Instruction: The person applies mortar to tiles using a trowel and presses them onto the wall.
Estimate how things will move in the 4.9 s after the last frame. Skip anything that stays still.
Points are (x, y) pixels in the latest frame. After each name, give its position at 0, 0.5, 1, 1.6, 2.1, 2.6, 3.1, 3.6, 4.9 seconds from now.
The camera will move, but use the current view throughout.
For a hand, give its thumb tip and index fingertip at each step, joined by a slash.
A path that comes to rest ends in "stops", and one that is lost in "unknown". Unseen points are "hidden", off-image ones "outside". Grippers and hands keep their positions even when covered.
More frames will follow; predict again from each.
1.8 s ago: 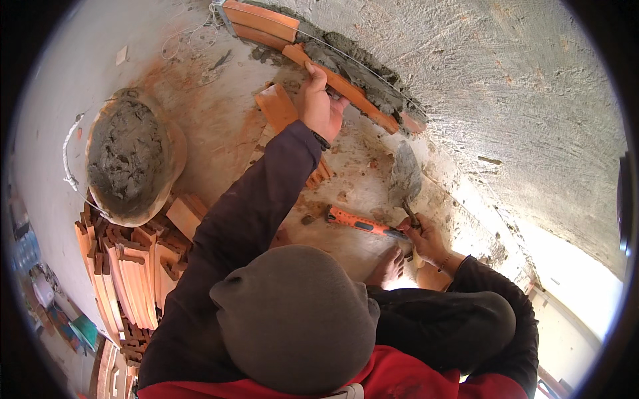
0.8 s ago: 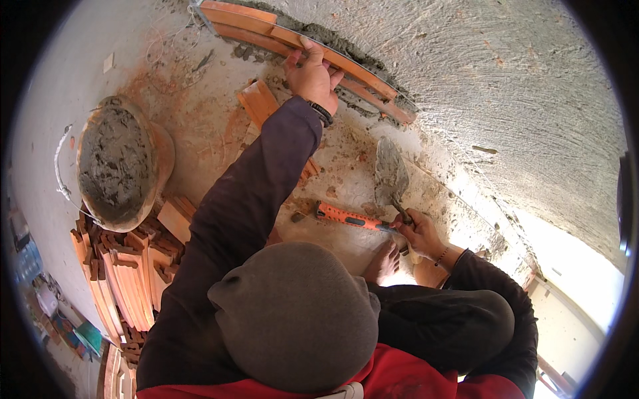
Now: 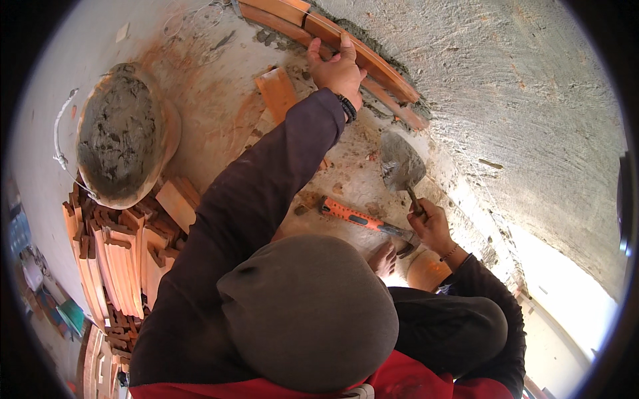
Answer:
steel trowel with wooden handle: (404, 173) (377, 188) (337, 186) (339, 170) (334, 165) (327, 164) (324, 163) (324, 155) (355, 195)
left hand: (347, 40)/(318, 41) (350, 36)/(320, 37) (356, 39)/(322, 36) (357, 40)/(319, 36) (357, 37)/(327, 39) (345, 34)/(325, 38) (332, 35)/(316, 28) (337, 33)/(315, 29) (343, 50)/(331, 33)
right hand: (410, 216)/(414, 214) (412, 191)/(408, 184) (374, 181)/(364, 177) (370, 155)/(360, 157) (368, 151)/(356, 153) (361, 151)/(351, 153) (358, 148)/(344, 150) (358, 144)/(346, 145) (392, 186)/(383, 183)

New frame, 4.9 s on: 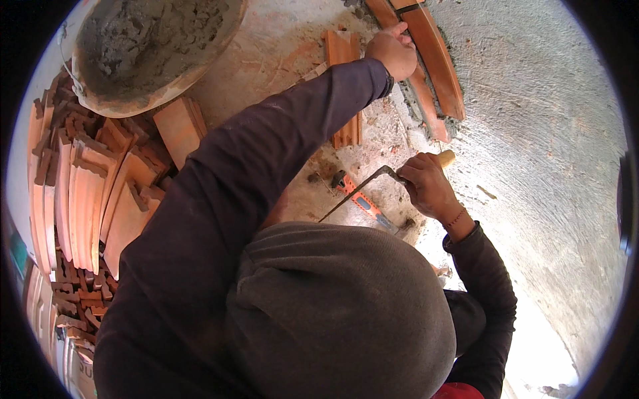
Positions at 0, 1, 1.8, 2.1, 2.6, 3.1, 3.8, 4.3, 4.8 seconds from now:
steel trowel with wooden handle: (369, 180) (389, 140) (370, 105) (389, 117) (400, 103) (410, 126) (437, 180) (457, 324) (503, 304)
left hand: (410, 47)/(404, 27) (275, 245)/(388, 279) (254, 187)/(278, 191) (242, 188)/(260, 189) (241, 190)/(252, 188) (252, 193)/(254, 187) (287, 204)/(292, 194) (384, 374)/(435, 310) (448, 331)/(451, 304)
right hand: (407, 183)/(401, 178) (413, 185)/(417, 178) (369, 163)/(365, 158) (389, 157)/(383, 156) (401, 134)/(396, 135) (416, 156)/(411, 157) (444, 216)/(447, 218) (433, 342)/(425, 342) (486, 335)/(477, 335)

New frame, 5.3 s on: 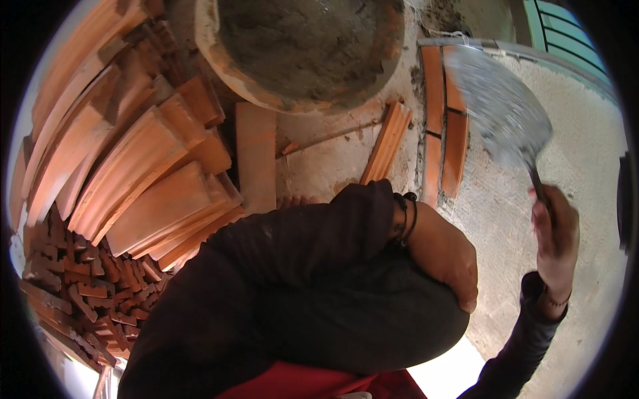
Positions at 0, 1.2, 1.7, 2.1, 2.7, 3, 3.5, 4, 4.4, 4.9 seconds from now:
steel trowel with wooden handle: (507, 120) (334, 22) (346, 45) (330, 60) (468, 170) (469, 230) (460, 224) (453, 218) (461, 226) (471, 219)
left hand: (465, 312)/(454, 306) (469, 314)/(458, 296) (467, 315)/(461, 293) (460, 321)/(461, 297) (432, 168)/(424, 180) (446, 146)/(431, 152) (450, 146)/(436, 152) (452, 146)/(439, 154) stops
right hand: (534, 201)/(533, 199) (423, 49)/(443, 44) (415, 48)/(434, 43) (401, 71)/(420, 78) (483, 238)/(489, 243) (467, 279)/(464, 279) (463, 253)/(458, 261) (456, 248)/(453, 256) (454, 264)/(453, 262) (446, 256)/(455, 249)

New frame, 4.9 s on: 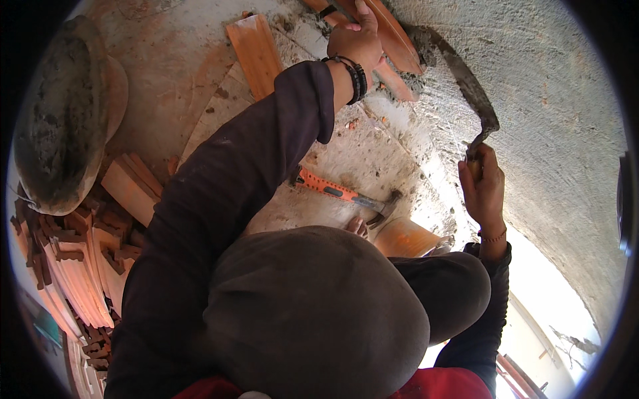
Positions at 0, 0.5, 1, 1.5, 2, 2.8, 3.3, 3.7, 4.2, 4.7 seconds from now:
long terracotta tile: (388, 29) (387, 31) (388, 31) (372, 13) (363, 14) (369, 17) (369, 24) (369, 23) (368, 23) (360, 8)
steel trowel with wooden handle: (473, 92) (466, 85) (456, 79) (450, 82) (442, 62) (454, 75) (449, 78) (451, 79) (451, 78) (394, 145)
left hand: (362, 8)/(369, 34) (364, 1)/(376, 40) (366, 3)/(373, 41) outside/(359, 31) outside/(347, 25) outside/(356, 29) outside/(350, 19) outside/(351, 20) outside/(349, 21) outside/(339, 17)
right hand: (462, 164)/(471, 148) (452, 154)/(461, 136) (451, 151)/(460, 134) (446, 151)/(454, 137) (436, 130)/(442, 122) (441, 131)/(447, 124) (438, 130)/(444, 124) (437, 131)/(443, 123) (439, 129)/(445, 119) (397, 195)/(386, 202)

